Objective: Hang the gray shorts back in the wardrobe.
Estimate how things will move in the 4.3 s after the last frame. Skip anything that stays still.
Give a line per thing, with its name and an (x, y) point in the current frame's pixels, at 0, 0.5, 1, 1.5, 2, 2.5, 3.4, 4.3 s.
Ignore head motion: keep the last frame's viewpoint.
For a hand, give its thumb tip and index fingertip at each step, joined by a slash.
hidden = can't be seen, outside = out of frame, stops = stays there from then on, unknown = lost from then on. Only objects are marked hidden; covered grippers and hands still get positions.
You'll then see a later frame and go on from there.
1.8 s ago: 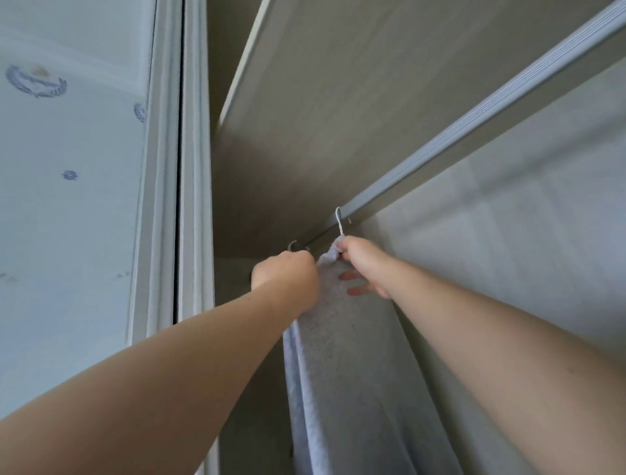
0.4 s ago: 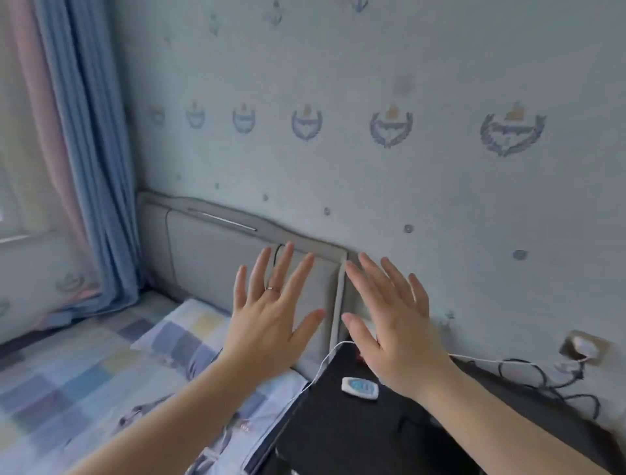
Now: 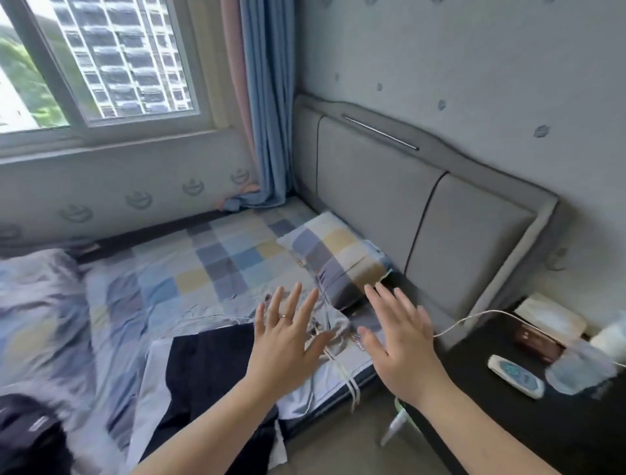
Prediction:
gray drawstring shorts on a white hanger: (313, 362) (313, 362) (313, 362) (313, 362) (291, 318) (294, 305) (281, 172) (244, 157)
left hand: (329, 328)/(315, 285) (273, 309)/(255, 287) (247, 277)/(238, 267) (266, 302)/(257, 295) (262, 309)/(257, 307) (277, 285)/(275, 285) (266, 187)/(260, 188) (231, 147)/(222, 145)
right hand: (363, 325)/(365, 284) (306, 296)/(305, 274) (276, 273)/(277, 256) (291, 295)/(291, 286) (296, 300)/(297, 289) (302, 281)/(301, 272) (298, 187)/(293, 187) (277, 143)/(280, 151)

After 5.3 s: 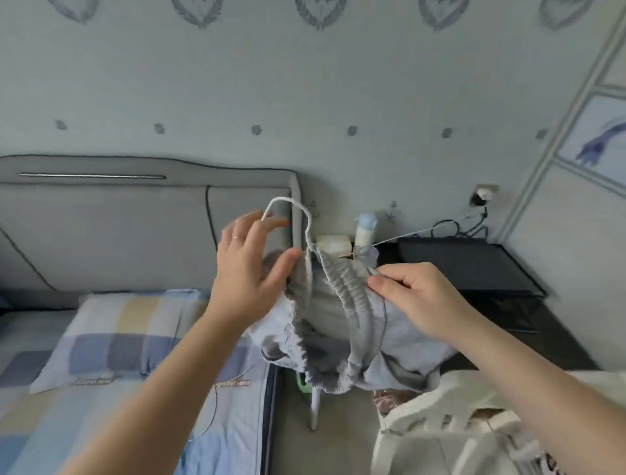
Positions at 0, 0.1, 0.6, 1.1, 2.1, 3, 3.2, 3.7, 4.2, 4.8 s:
gray drawstring shorts on a white hanger: (342, 323) (407, 330) outside outside outside hidden hidden outside outside outside
left hand: (293, 249)/(288, 237) (374, 251)/(360, 261) outside outside outside unknown
right hand: (369, 277)/(403, 302) (455, 279)/(483, 309) outside unknown

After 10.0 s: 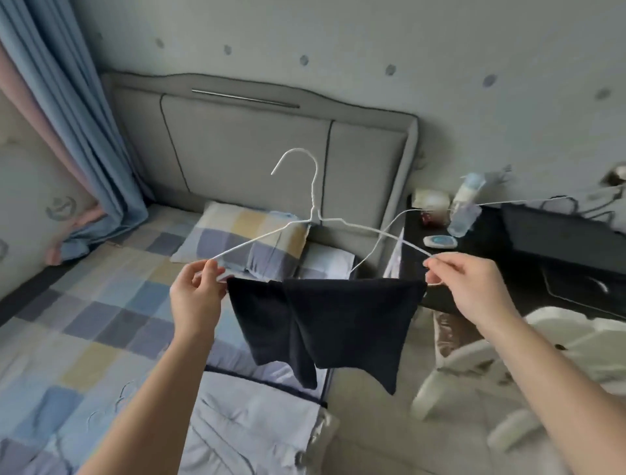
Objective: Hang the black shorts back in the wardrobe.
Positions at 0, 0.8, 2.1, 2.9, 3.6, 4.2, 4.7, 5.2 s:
black shorts on a white hanger: (331, 323) outside outside hidden hidden hidden hidden hidden
left hand: (212, 262)/(220, 266) outside unknown
right hand: (431, 262)/(422, 266) outside unknown

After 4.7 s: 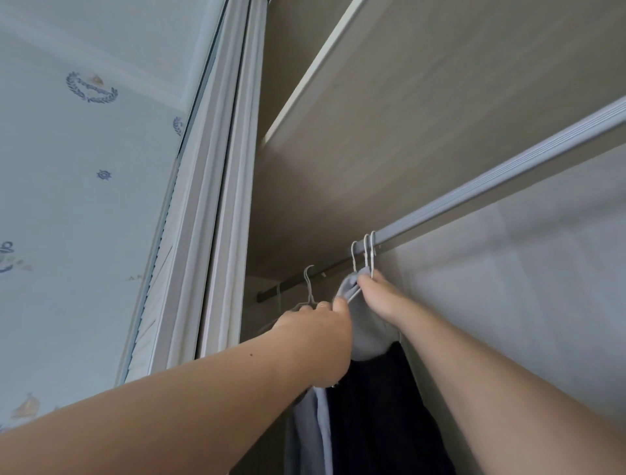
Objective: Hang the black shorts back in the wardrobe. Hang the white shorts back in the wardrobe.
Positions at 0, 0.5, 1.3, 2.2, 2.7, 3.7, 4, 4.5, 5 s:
black shorts on a white hanger: (386, 416) (393, 428) hidden hidden hidden hidden hidden hidden hidden
left hand: (324, 353)/(338, 298) (331, 307)/(338, 265) unknown
right hand: (359, 272)/(359, 274) (368, 237)/(370, 237) unknown

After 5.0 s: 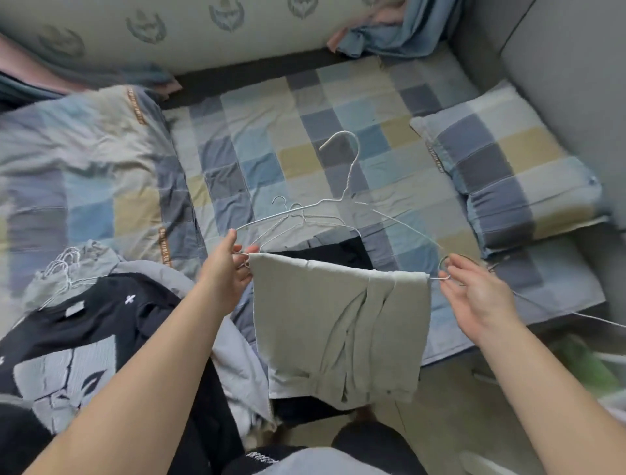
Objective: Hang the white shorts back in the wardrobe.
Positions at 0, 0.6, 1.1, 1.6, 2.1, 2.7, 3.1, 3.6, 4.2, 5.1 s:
white shorts on a white hanger: (340, 328) (412, 419) outside outside hidden hidden hidden hidden hidden hidden
left hand: (236, 231)/(245, 248) (385, 284)/(386, 304) outside unknown
right hand: (445, 269)/(445, 257) outside unknown

